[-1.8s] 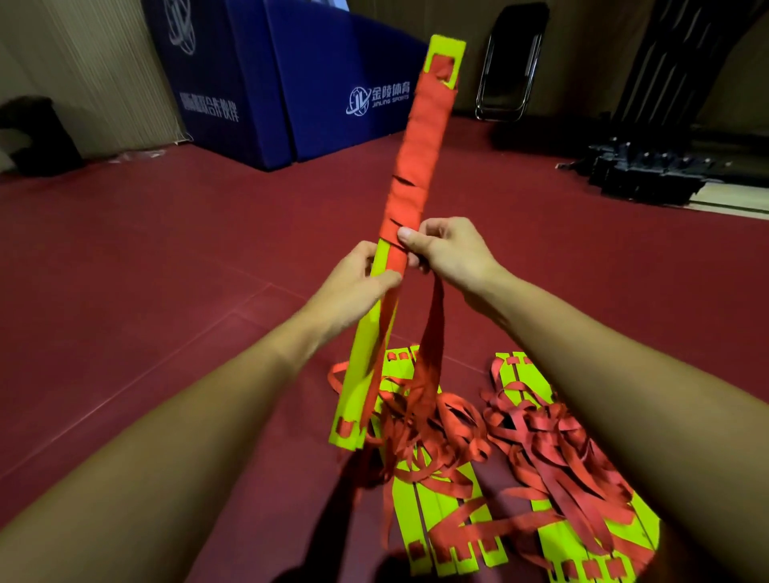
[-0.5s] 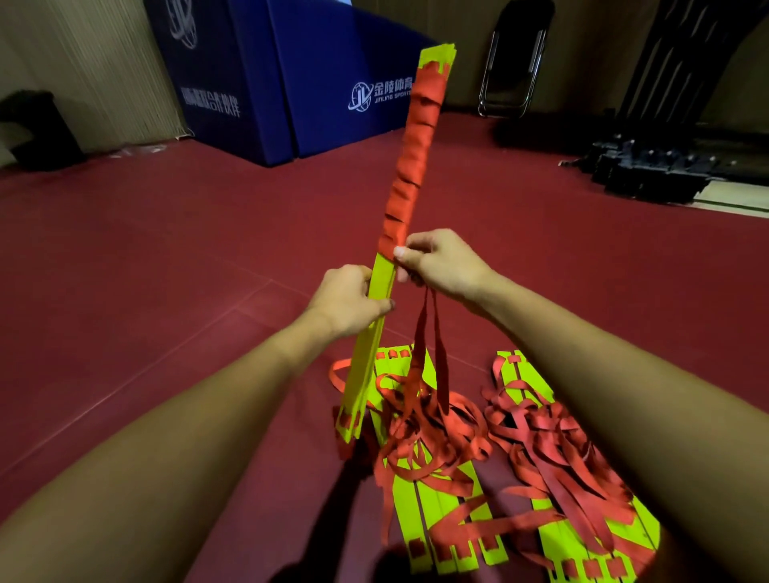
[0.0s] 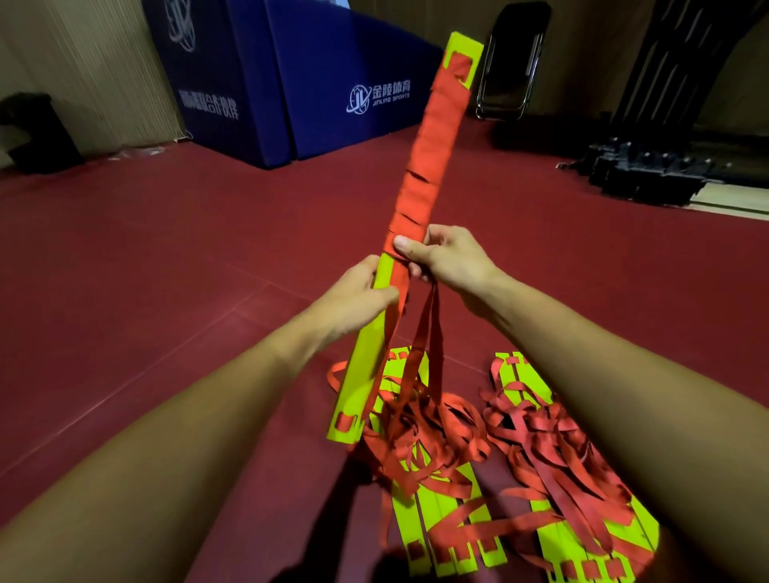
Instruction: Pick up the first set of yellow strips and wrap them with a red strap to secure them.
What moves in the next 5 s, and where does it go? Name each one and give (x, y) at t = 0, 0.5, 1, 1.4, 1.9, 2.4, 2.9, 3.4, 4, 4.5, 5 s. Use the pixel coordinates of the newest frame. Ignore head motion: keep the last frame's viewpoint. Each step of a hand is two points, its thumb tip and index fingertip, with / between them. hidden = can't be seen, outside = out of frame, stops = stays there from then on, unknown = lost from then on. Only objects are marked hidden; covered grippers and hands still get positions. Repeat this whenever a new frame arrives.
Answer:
bundle of yellow strips: (399, 250) (394, 265) (397, 264) (389, 263) (397, 251) (392, 268) (393, 252) (401, 261) (391, 287) (396, 273) (386, 264)
red strap: (423, 178) (423, 199) (424, 190) (418, 194) (437, 185) (416, 199) (416, 179) (429, 185) (421, 217) (432, 203) (406, 191)
left hand: (395, 298)/(406, 277) (392, 297)/(378, 298) (423, 307)/(400, 286) (395, 302)/(398, 289) (383, 278)/(404, 269) (398, 309)/(397, 299) (382, 305)/(394, 291) (409, 316)/(388, 304) (375, 329)/(394, 321) (414, 323)/(384, 299) (386, 317)/(372, 319)
right hand: (394, 240)/(413, 256) (394, 252)/(400, 265) (399, 248)/(414, 271) (401, 260)/(400, 272) (399, 248)/(416, 256) (397, 258)/(412, 266) (389, 265)/(403, 279) (402, 247)/(425, 268) (394, 272)/(404, 295) (403, 258)/(418, 275) (399, 269)/(406, 267)

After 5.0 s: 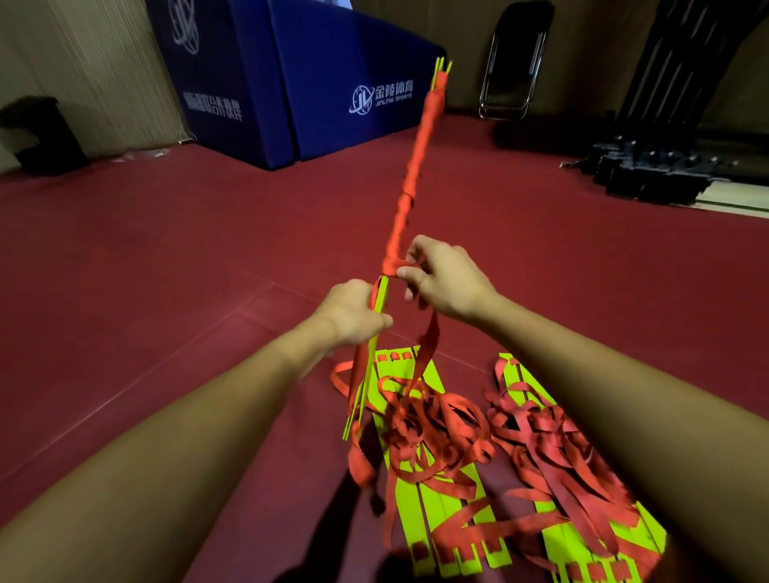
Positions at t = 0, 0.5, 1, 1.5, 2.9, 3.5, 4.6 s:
bundle of yellow strips: (389, 264) (385, 263) (381, 263) (388, 258) (403, 271) (402, 241) (404, 243)
red strap: (408, 192) (398, 194) (391, 193) (407, 186) (429, 201) (426, 167) (423, 176)
left hand: (389, 318)/(375, 319) (386, 320)/(383, 322) (372, 322)/(385, 318) (370, 313)/(396, 292) (421, 341)/(391, 316) (371, 321)/(399, 300) (378, 312)/(398, 308)
right hand: (402, 269)/(409, 268) (401, 268)/(393, 254) (394, 252)/(390, 269) (385, 273)/(399, 269) (399, 269)/(423, 274) (393, 266)/(403, 275) (392, 259)/(411, 274)

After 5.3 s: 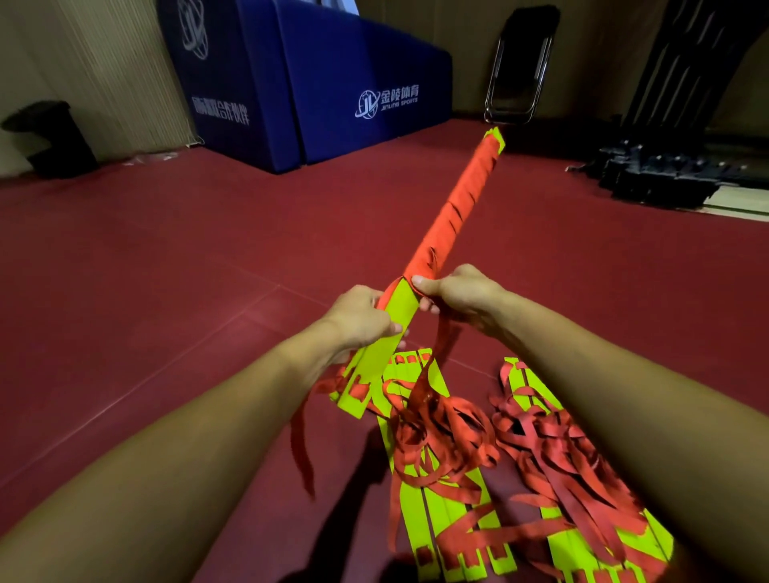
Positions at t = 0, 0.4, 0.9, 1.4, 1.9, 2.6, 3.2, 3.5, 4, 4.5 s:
bundle of yellow strips: (416, 276) (418, 278) (399, 269) (417, 268) (411, 296) (394, 285) (399, 275) (391, 292) stops
red strap: (451, 222) (441, 225) (402, 212) (436, 219) (418, 259) (388, 258) (385, 311) (374, 332) (400, 288) (397, 285)
left hand: (398, 336)/(406, 327) (421, 324)/(396, 318) (392, 338)/(410, 331) (410, 321)/(411, 322) (426, 339)/(398, 349) (394, 306)/(415, 304) (382, 271)/(384, 273) (390, 317)/(402, 297) (387, 315)/(404, 267) (384, 312)/(384, 261)
right hand: (410, 284)/(422, 304) (418, 274)/(430, 295) (405, 278)/(412, 289) (415, 270)/(429, 293) (412, 285)/(424, 307) (419, 291)/(405, 283) (408, 268)/(416, 271) (410, 267)/(416, 274) (427, 295)/(422, 299) (398, 273)/(397, 289)

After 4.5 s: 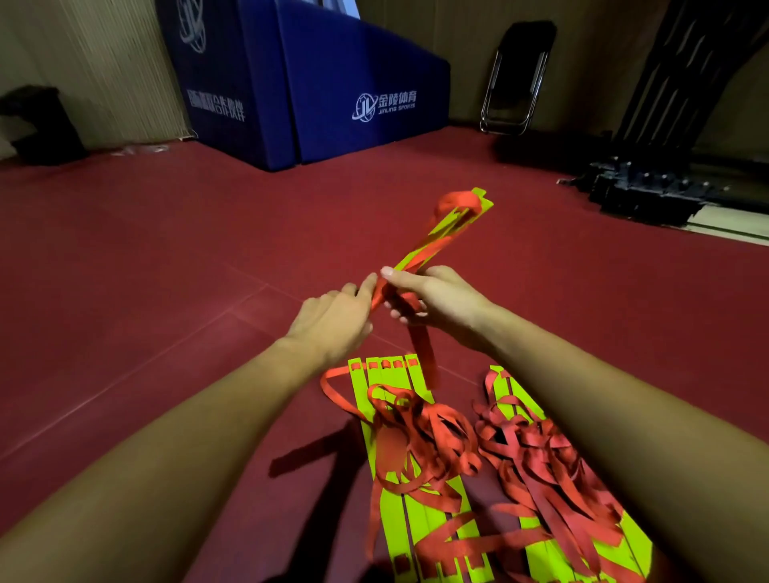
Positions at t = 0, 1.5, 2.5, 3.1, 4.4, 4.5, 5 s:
bundle of yellow strips: (375, 301) (400, 337) (401, 329) (384, 307) (381, 318) (372, 320) (379, 314)
red strap: (384, 291) (409, 367) (409, 360) (383, 333) (370, 350) (357, 352) (355, 361)
left hand: (370, 317)/(373, 267) (383, 235)/(389, 196) (389, 263)/(364, 178) (385, 272)/(395, 252) (388, 320)/(403, 295) (387, 318)/(397, 291) (398, 309)/(390, 298)
right hand: (385, 280)/(384, 295) (368, 314)/(402, 318) (370, 295)/(406, 296) (388, 285)/(398, 288) (395, 261)/(404, 284) (404, 259)/(410, 285) (398, 249)/(402, 286)

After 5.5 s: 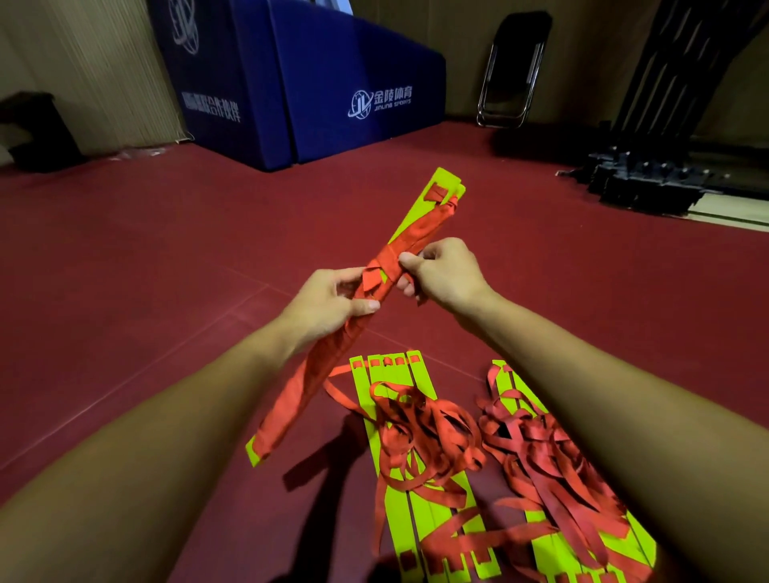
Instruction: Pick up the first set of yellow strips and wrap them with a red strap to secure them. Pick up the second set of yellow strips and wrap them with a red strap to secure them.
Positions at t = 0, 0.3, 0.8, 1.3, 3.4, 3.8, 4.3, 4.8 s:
bundle of yellow strips: (357, 313) (370, 304) (367, 312) (356, 299) (293, 458) (292, 451) stops
red strap: (334, 343) (334, 362) (349, 341) (351, 305) (294, 438) stops
red strap: (425, 439) (425, 439) (425, 439) (425, 439) (425, 439) (425, 439) (418, 449) (418, 458)
left hand: (376, 312)/(386, 279) (383, 306)/(396, 285) (380, 311)/(392, 276) (353, 309)/(365, 278) (291, 442)/(295, 442) (355, 436)/(359, 430) (378, 410)/(359, 409) (382, 420)/(382, 420)
right hand: (403, 257)/(405, 283) (384, 235)/(397, 282) (382, 250)/(404, 273) (415, 277)/(396, 283) (313, 488)/(315, 480) (420, 398)/(425, 393) (412, 387)/(421, 394) (409, 412)/(409, 414)

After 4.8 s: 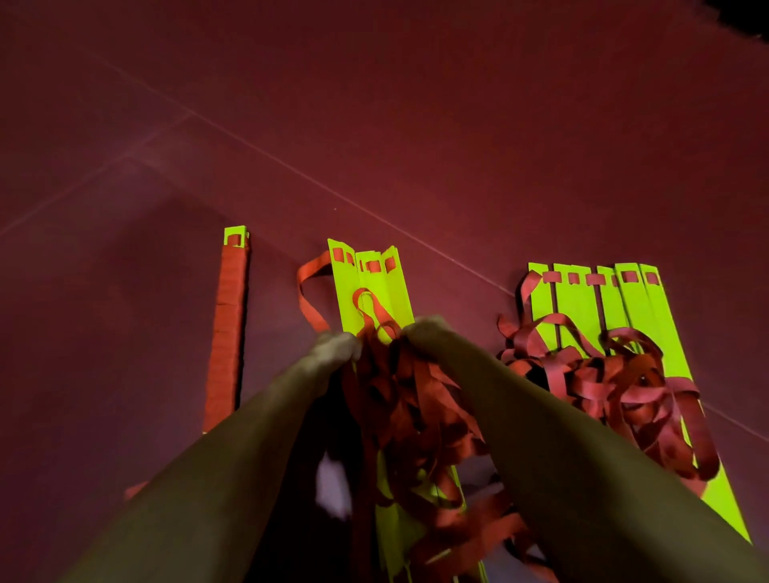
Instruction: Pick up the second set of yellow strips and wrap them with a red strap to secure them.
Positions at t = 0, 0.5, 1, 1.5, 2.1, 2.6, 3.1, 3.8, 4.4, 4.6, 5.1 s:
bundle of yellow strips: (399, 403) (401, 378) (411, 174) (405, 266) (412, 344) (413, 359) (431, 347) (419, 356) (400, 255) (412, 149) (433, 157)
red strap: (408, 403) (413, 388) outside stops
left hand: (360, 348)/(359, 351) (370, 286)/(376, 304) (413, 42)/(417, 107) (448, 44)/(362, 136) (464, 184)/(448, 116) (443, 153)/(422, 109) (457, 118)/(471, 14) (552, 325)/(419, 127) (403, 59)/(369, 127) outside (346, 18)/(374, 54)
right hand: (402, 335)/(400, 339) (404, 287)/(399, 297) (443, 45)/(433, 56) (515, 61)/outside (553, 56)/outside unknown

